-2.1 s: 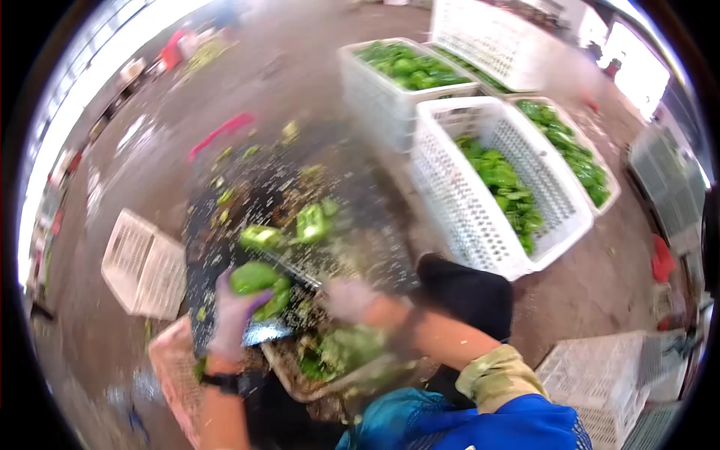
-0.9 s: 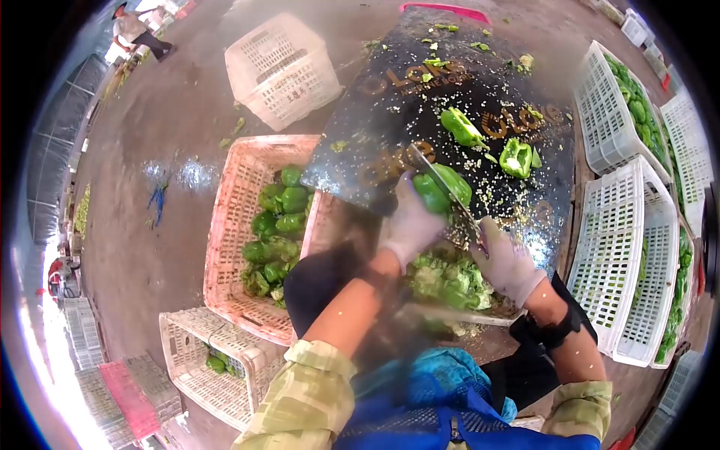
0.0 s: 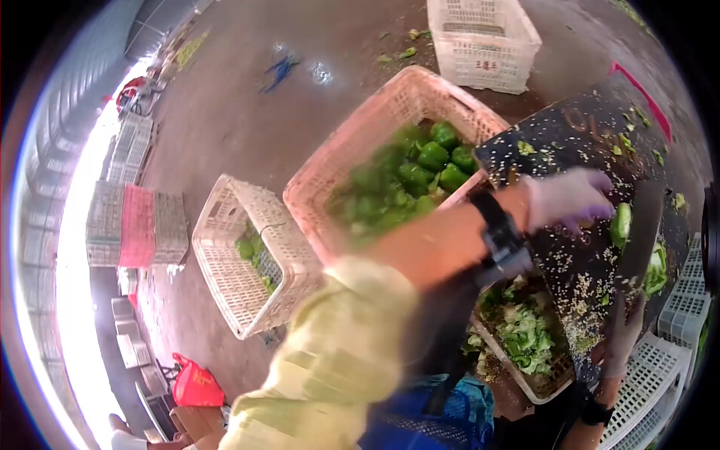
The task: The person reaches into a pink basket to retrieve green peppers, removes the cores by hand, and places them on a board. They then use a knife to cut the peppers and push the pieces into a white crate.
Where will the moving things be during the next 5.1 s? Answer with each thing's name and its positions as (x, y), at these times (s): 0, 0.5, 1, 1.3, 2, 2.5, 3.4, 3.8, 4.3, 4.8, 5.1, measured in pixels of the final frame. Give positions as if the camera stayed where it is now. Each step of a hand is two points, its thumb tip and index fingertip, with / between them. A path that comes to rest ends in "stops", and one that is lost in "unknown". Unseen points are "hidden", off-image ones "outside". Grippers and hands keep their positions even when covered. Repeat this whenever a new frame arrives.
cleaver with wooden handle: (639, 242) (588, 246) (598, 254) (591, 247) (629, 324) (604, 314) (606, 289) (594, 241) (589, 238) (585, 235) (579, 234)
broken green bell pepper: hidden hidden hidden (421, 186) (577, 263) (589, 247) (579, 250) (594, 259) (611, 275) stops
green pepper half: hidden hidden hidden hidden hidden hidden hidden (581, 245) (604, 219) stops
left hand: (610, 216)/(608, 193) (385, 223)/(393, 209) (431, 219)/(429, 212) (404, 211)/(401, 191) (570, 286)/(576, 265) (610, 281)/(608, 234) (589, 260)/(584, 223) (585, 262)/(582, 225) (581, 201)/(569, 160) (395, 114)/(393, 104) (393, 153)/(383, 138)
right hand: (620, 296)/(631, 284) (580, 299)/(591, 285) (584, 311)/(597, 297) (576, 298)/(586, 287) (594, 374)/(600, 366) (577, 372)/(595, 357) (586, 348)/(595, 340) (575, 293)/(584, 290) (574, 315)/(581, 305) (571, 282)/(585, 275) (570, 291)/(585, 281)

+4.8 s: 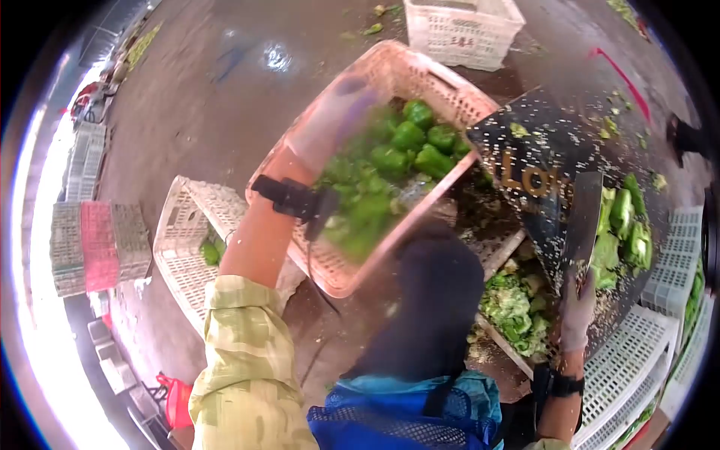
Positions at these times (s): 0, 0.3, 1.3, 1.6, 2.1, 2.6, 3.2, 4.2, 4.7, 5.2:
cleaver with wooden handle: (583, 225) (573, 220) (568, 212) (598, 250) (616, 286) (597, 257) (619, 203) (578, 216) (579, 215) (621, 280)
green bell pepper: hidden hidden (376, 135) (521, 159) (554, 224) (549, 216) (608, 213) (600, 211) stops
hollow green pepper piece: hidden hidden hidden hidden hidden hidden hidden (346, 179) (470, 155) (573, 228)
left hand: (380, 95)/(374, 83) (365, 139)/(352, 122) (376, 126)/(376, 114) (570, 176)/(558, 140) (590, 240)/(571, 207) (560, 230)/(554, 203) (617, 240)/(617, 201) (343, 159)/(341, 163) (483, 146)/(493, 137) (565, 217)/(562, 197)
right hand: (571, 273)/(582, 263) (568, 279)/(579, 267) (560, 265)/(571, 252) (582, 302)/(590, 290) (585, 342)/(593, 330) (575, 314)/(582, 311) (609, 255)/(618, 245) (569, 271)/(581, 265) (573, 267)/(581, 258) (599, 331)/(607, 319)

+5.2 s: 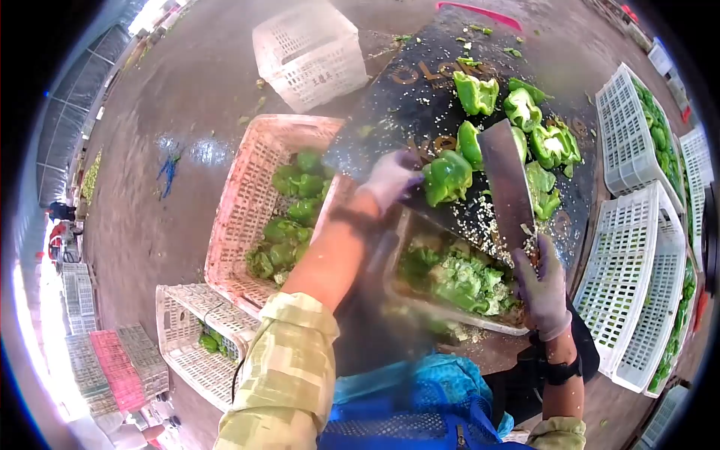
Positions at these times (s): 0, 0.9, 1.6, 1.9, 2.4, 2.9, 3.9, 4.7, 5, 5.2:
cleaver with wooden handle: (509, 189) (572, 219) stops
hollow green pepper piece: (447, 178) (450, 171) (475, 224) (486, 249) (489, 289) (456, 252) (485, 233) (542, 274) (539, 264) (492, 266)
left hand: (426, 174)/(423, 160) (454, 178)/(454, 148) (497, 269)/(470, 213) (511, 299)/(481, 249) (497, 279)/(523, 278) (458, 250)/(440, 233) (480, 236)/(517, 234) (472, 235)/(502, 233) (460, 254)/(469, 227) (507, 286)/(509, 247)
right hand: (518, 253)/(527, 235) (549, 252)/(564, 227) (519, 306)/(540, 278) (501, 317)/(512, 288) (493, 346)/(499, 303) (474, 290)/(491, 274) (507, 299)/(499, 280) (556, 330)/(546, 258) (560, 298)/(531, 262) (543, 279)/(527, 258)

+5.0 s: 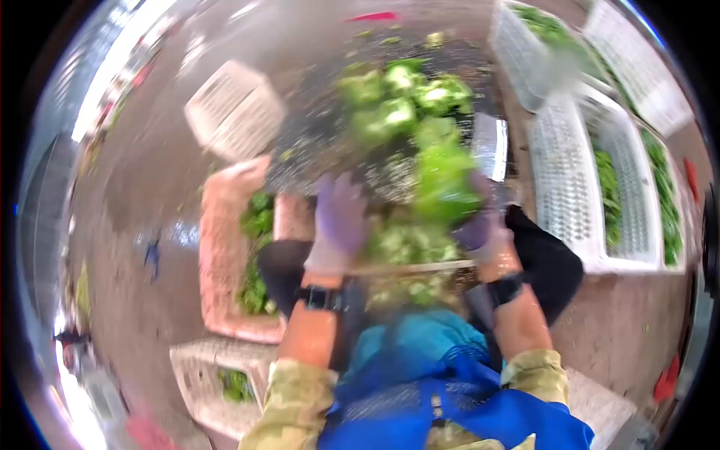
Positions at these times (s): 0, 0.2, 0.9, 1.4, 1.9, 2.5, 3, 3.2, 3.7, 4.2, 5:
broken green bell pepper: (438, 134) (438, 134) (430, 133) (465, 131) (400, 186) (496, 164) hidden hidden hidden hidden hidden
green bell pepper: (368, 126) (368, 126) (368, 126) (368, 126) (368, 126) (368, 126) (368, 126) (363, 128) (382, 170) (381, 176) (371, 189)
hollow green pepper piece: (446, 182) (415, 207) (604, 190) (604, 190) (604, 190) (604, 190) hidden hidden hidden hidden hidden
left hand: (370, 203)/(371, 181) (417, 208)/(407, 180) (356, 170)/(372, 167) (351, 164)/(382, 163) (362, 170)/(389, 157) (372, 185)/(376, 177) (356, 173)/(360, 170) (344, 170)/(349, 166) (347, 156)/(375, 150) (377, 168)/(377, 150) (375, 178)/(375, 170)
right hand: (443, 183)/(415, 175) (441, 185)/(433, 183) (445, 151)/(433, 137) (463, 142)/(448, 132) (434, 177)/(429, 164) (522, 173)/(516, 158) (375, 142)/(374, 117) (366, 143)/(370, 124) (389, 181)/(380, 179) (410, 198)/(416, 191) (442, 155)/(432, 146)

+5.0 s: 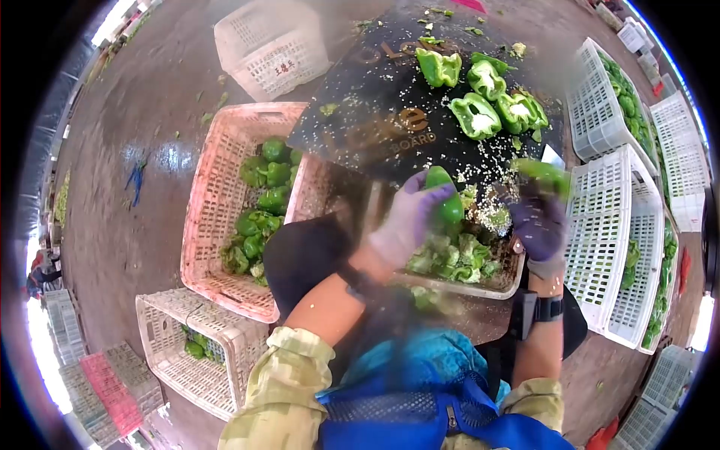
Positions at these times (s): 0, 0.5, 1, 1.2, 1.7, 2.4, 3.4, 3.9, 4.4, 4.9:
green bell pepper: (515, 112) (515, 112) (515, 112) (515, 112) (515, 112) (515, 112) (515, 112) (510, 113) (487, 160) (457, 230)
green bell pepper: (443, 200) (468, 200) (651, 238) (654, 249) hidden hidden hidden hidden hidden hidden
green pepper half: (475, 116) (475, 116) (475, 116) (475, 116) (476, 117) (455, 218) (592, 214) hidden hidden hidden
left hand: (451, 188)/(446, 174) (462, 193)/(466, 178) (467, 195)/(476, 182) (442, 179)/(446, 169) (432, 167)/(436, 158) (441, 176)/(463, 189) (431, 163)/(454, 168) (431, 156)/(448, 162) (445, 165)/(455, 166) (459, 198)/(477, 198)
right hand: (532, 195)/(525, 180) (611, 228)/(601, 197) (640, 248)/(630, 214) (579, 168)/(578, 145) (474, 137)/(472, 123) (467, 243)/(478, 221) (605, 234)/(589, 208) (531, 120)/(520, 102) (495, 175)/(501, 146) (456, 263)/(451, 239)

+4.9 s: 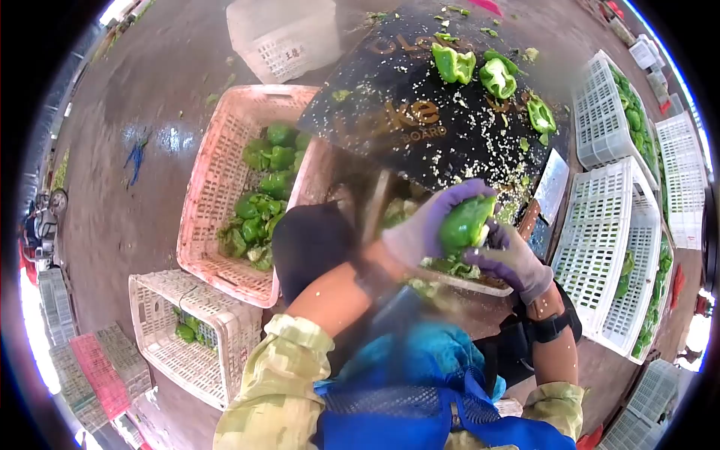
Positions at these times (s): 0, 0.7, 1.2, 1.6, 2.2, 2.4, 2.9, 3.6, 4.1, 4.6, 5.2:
green bell pepper: (466, 223) (449, 194) (461, 209) (463, 186) (455, 204) (460, 189) (460, 193) (501, 187) (627, 214) hidden hidden
small green pepper piece: (541, 116) (541, 116) (541, 116) (541, 116) (541, 116) (541, 116) (541, 116) (541, 116) (541, 116) (539, 115) (470, 208)
left hand: (474, 190)/(491, 192) (447, 153)/(469, 149) (450, 155)/(478, 166) (446, 147)/(484, 157) (464, 184)/(470, 159) (462, 173)/(469, 147) (459, 180)/(467, 160) (437, 148)/(456, 151) (457, 158)/(473, 156) (465, 149)/(477, 149) (479, 194)/(486, 176)
right hand: (468, 253)/(462, 230) (489, 230)/(511, 190) (504, 225)/(498, 197) (477, 225)/(480, 190) (482, 203)/(478, 190) (508, 234)/(503, 217) (457, 226)/(454, 214) (534, 212)/(529, 178) (631, 249)/(624, 232) (552, 135)/(547, 118) (469, 228)/(474, 204)

